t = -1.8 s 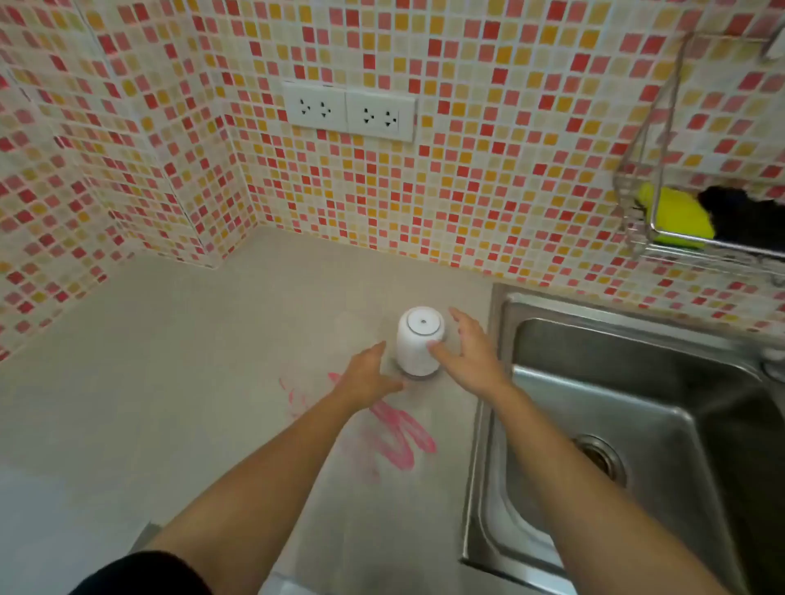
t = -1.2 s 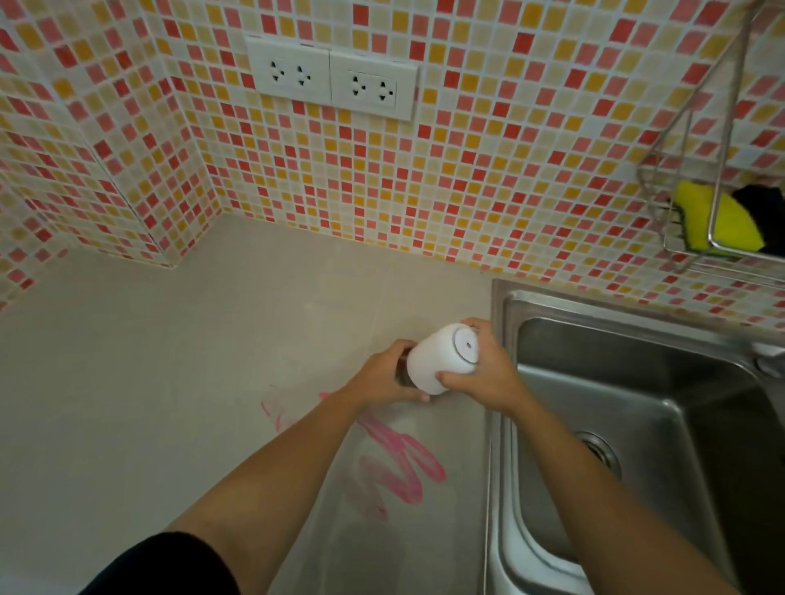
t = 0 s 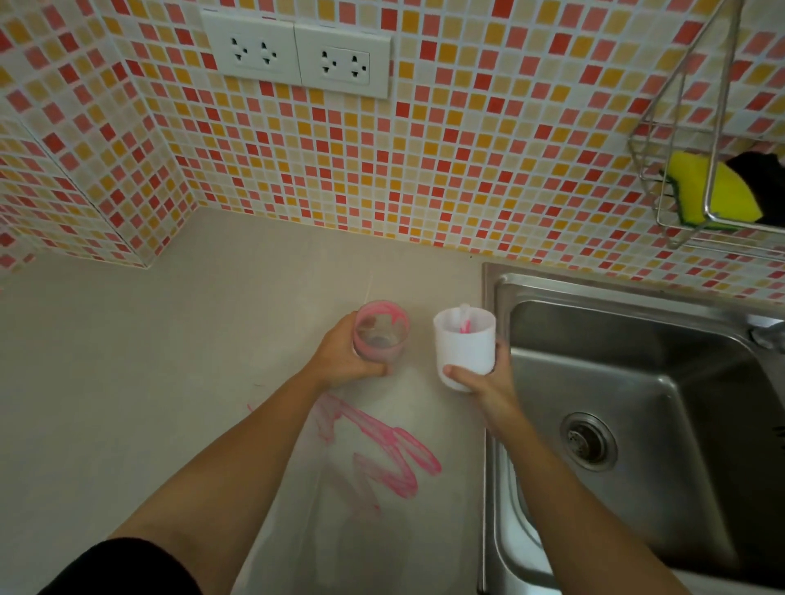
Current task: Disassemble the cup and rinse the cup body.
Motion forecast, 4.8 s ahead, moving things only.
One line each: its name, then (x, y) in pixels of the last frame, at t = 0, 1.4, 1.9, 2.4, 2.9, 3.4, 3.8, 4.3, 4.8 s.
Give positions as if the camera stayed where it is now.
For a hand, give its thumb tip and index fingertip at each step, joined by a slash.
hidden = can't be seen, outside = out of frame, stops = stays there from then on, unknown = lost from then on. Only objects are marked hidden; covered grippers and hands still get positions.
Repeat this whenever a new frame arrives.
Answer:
white plastic cup housing: (465, 348) (424, 341) stops
clear plastic cup body: (380, 334) (688, 395) (662, 394) (708, 374) (749, 357) (765, 364) (745, 380) (753, 377) (755, 366)
white toothbrush stick: (465, 320) (433, 333) stops
chrome faucet handle: hidden outside outside outside outside (783, 353) (783, 353) (783, 353) (754, 346)
left hand: (392, 374)/(376, 317) (702, 439)/(689, 366) (625, 414)/(677, 375) (734, 417)/(712, 354) outside/(746, 344) outside/(764, 344) outside/(749, 361) outside/(758, 356) outside/(759, 345)
right hand: (442, 373)/(479, 334) outside outside outside outside (783, 421)/outside outside outside (776, 376)/(760, 345)

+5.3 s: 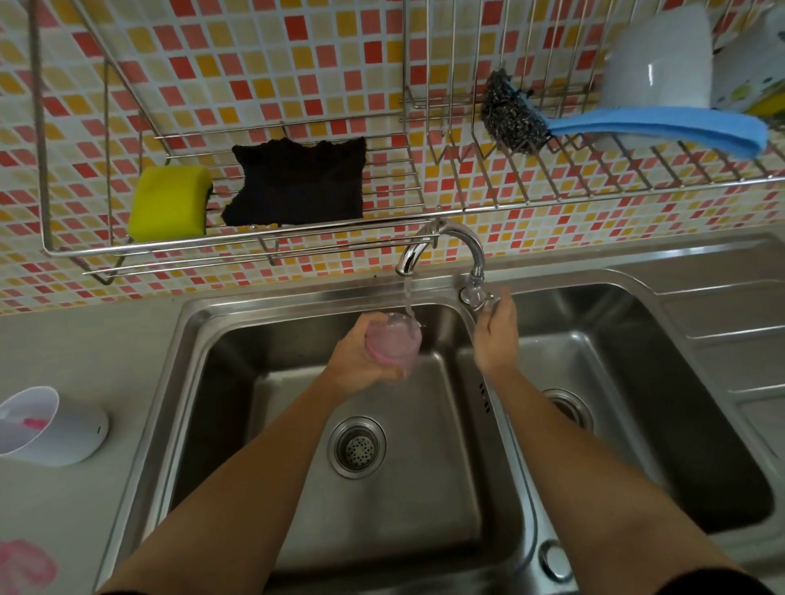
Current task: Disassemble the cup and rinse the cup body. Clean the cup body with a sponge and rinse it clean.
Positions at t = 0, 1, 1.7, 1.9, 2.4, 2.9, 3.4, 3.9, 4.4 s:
clear plastic cup body: (394, 343) (344, 381) (212, 380) (154, 384) (156, 384) (213, 369) (326, 354) (312, 384) (324, 359)
yellow and green sponge: (169, 202) (169, 202) (169, 202) (156, 196) (147, 134) (274, 377) (363, 345) (346, 363) (362, 372)
left hand: (406, 381)/(390, 324) (334, 398)/(356, 350) (235, 418)/(210, 345) (176, 427)/(157, 348) (183, 433)/(160, 348) (247, 414)/(219, 329) (350, 394)/(312, 308) (322, 436)/(316, 346) (345, 371)/(295, 314)
right hand: (482, 313)/(494, 298) (474, 390)/(474, 371) (165, 185)/(194, 210) (93, 194)/(157, 136) (119, 158)/(165, 107) (283, 428)/(236, 363) (370, 363)/(334, 362) (360, 372)/(336, 375) (399, 387)/(353, 372)

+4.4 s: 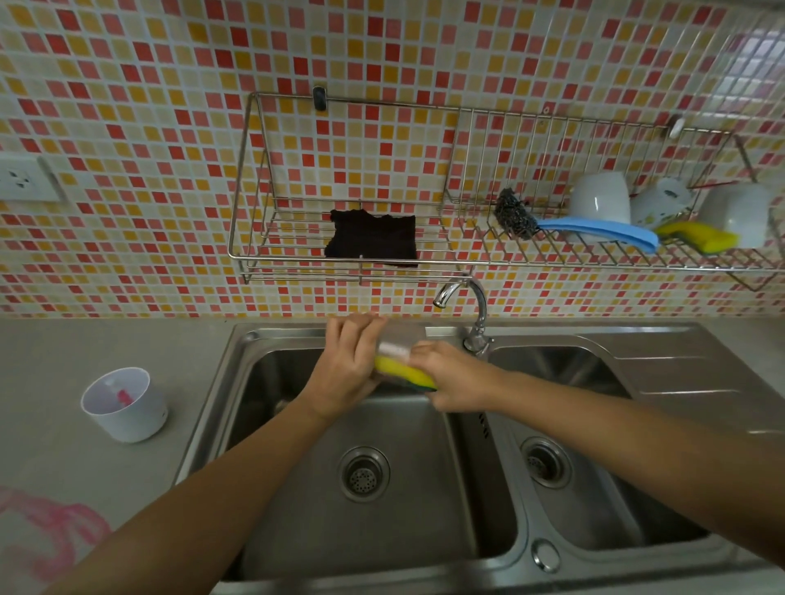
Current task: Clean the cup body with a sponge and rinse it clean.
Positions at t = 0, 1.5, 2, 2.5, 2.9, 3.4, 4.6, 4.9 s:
clear plastic cup body: (395, 346) (401, 347) (399, 366) (407, 374) (407, 376) (413, 369) (417, 377) (397, 370)
yellow and green sponge: (405, 373) (406, 361) (413, 386) (432, 382) (435, 393) (433, 389) (428, 399) (446, 371)
left hand: (407, 357)/(381, 313) (410, 369)/(391, 317) (415, 387)/(386, 337) (408, 409)/(402, 330) (397, 413)/(392, 350) (413, 409)/(394, 345) (420, 412)/(415, 345) (402, 403)/(381, 339)
right hand: (437, 379)/(405, 365) (431, 366)/(408, 365) (443, 388)/(399, 379) (453, 387)/(429, 386) (470, 388)/(420, 380) (446, 399)/(421, 383) (448, 412)/(424, 405) (444, 389)/(427, 363)

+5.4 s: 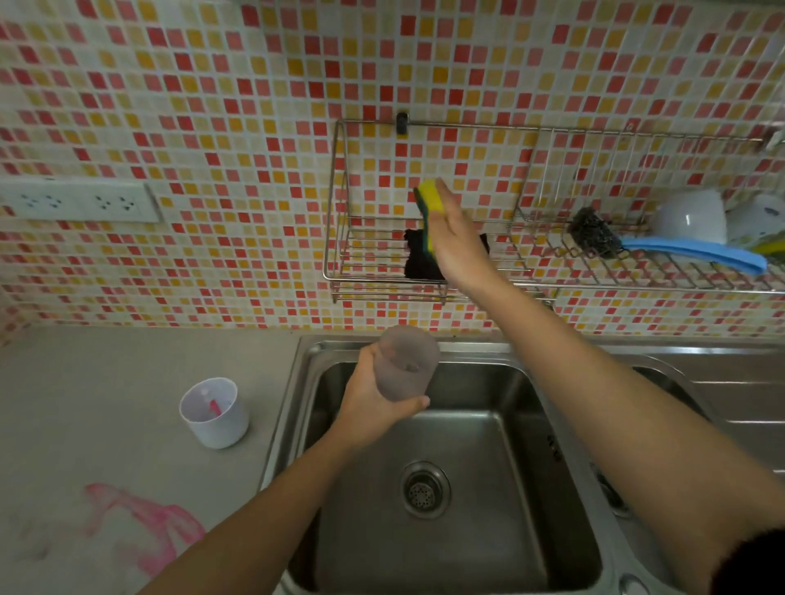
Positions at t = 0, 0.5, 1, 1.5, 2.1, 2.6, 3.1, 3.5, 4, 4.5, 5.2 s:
clear plastic cup body: (405, 363) (360, 363) (430, 373) (463, 378) (497, 371) (493, 419) (472, 411) (484, 372) (494, 382) (486, 392) (429, 427)
yellow and green sponge: (429, 211) (365, 261) (376, 259) stops
left hand: (427, 400)/(392, 343) (378, 395)/(345, 339) (461, 412)/(426, 352) (510, 399)/(462, 359) (534, 393)/(501, 358) (518, 421)/(490, 387) (503, 413)/(474, 381) (515, 389)/(498, 346) (521, 391)/(501, 351) (520, 405)/(496, 367) (441, 446)/(453, 403)
right hand: (427, 210)/(431, 179) (351, 253)/(375, 228) (537, 240)/(528, 235) (542, 389)/(556, 348) (542, 385)/(536, 356) (550, 376)/(533, 360) (543, 368)/(535, 358) (542, 369)/(534, 362) (533, 370)/(538, 363) (553, 358)/(552, 363) (549, 431)/(557, 405)

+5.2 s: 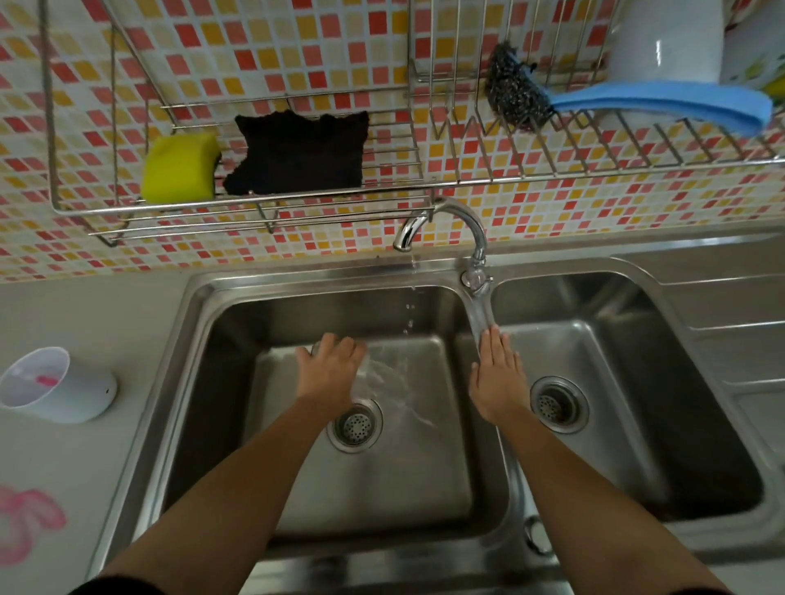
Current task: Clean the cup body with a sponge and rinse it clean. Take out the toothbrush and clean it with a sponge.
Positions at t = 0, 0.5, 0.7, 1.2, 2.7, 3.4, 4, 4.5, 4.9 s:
clear plastic cup body: (347, 364) (330, 376) (289, 385) outside outside stops
white toothbrush stick: (43, 380) (43, 380) (43, 380) (43, 380) (44, 384) (35, 384) (31, 340) (131, 342) (104, 340)
yellow and green sponge: (180, 168) (180, 168) (180, 168) (180, 168) (180, 168) (180, 168) (180, 168) (172, 165) (99, 89)
left hand: (346, 390)/(361, 340) (332, 394)/(339, 341) (311, 420)/(275, 368) outside (26, 365)/(40, 357) (25, 364)/(30, 354) outside/(5, 325) (82, 310)/(105, 319) (50, 311)/(71, 323)
right hand: (476, 361)/(490, 329) (462, 361)/(477, 331) (422, 383)/(428, 365) (174, 413)/(196, 392) (17, 424)/(85, 356) (36, 423)/(93, 356) (151, 346)/(165, 341) (122, 147)/(190, 101) (71, 112)/(124, 58)

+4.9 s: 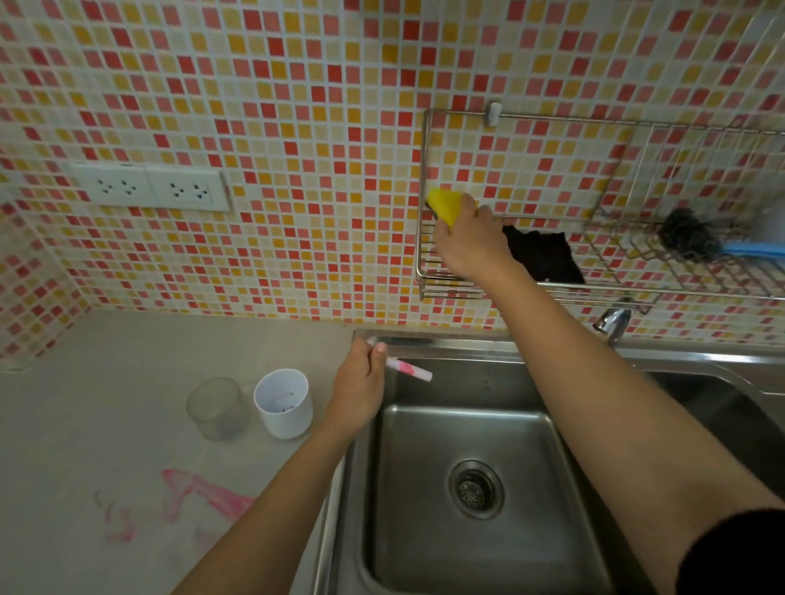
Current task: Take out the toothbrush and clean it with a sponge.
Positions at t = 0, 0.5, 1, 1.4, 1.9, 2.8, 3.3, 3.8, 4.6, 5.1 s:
white toothbrush stick: (406, 367) (470, 373) (512, 385) (521, 378) (526, 378) (539, 372) (552, 370) (537, 381) (528, 374) (534, 370)
yellow and green sponge: (445, 206) (509, 359) (542, 368) (550, 363) (547, 366) (568, 358) (586, 358) (601, 379) (590, 378) (596, 363)
left hand: (383, 340)/(384, 351) (450, 368)/(466, 383) (506, 396)/(515, 393) (512, 385)/(517, 391) (524, 384)/(514, 383) (527, 378)/(538, 381) (540, 382)/(552, 381) (525, 390)/(530, 393) (515, 381)/(519, 386) (522, 377)/(528, 379)
right hand: (439, 219)/(465, 191) (510, 382)/(520, 341) (539, 390)/(548, 346) (552, 382)/(561, 340) (557, 385)/(568, 341) (563, 381)/(574, 338) (578, 384)/(591, 341) (607, 398)/(615, 365) (600, 393)/(601, 364) (601, 376)/(605, 352)

